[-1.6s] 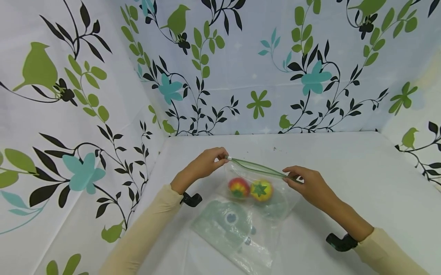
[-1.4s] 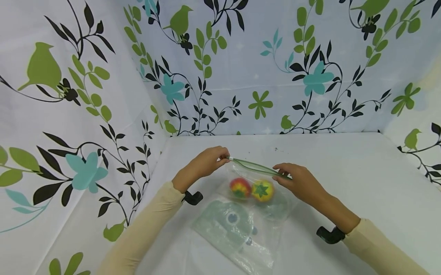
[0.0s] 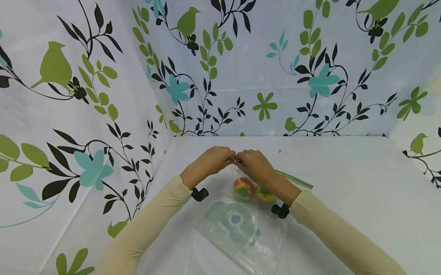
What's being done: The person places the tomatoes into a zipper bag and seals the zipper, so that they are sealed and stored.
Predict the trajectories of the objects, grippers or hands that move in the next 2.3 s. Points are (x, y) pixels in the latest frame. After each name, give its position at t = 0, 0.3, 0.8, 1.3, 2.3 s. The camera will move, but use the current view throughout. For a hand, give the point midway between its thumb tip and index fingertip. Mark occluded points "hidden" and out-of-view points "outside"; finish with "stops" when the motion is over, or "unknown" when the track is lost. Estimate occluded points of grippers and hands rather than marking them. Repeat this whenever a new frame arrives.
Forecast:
right hand: (232, 164) (233, 163) (244, 168) (265, 171) (295, 177)

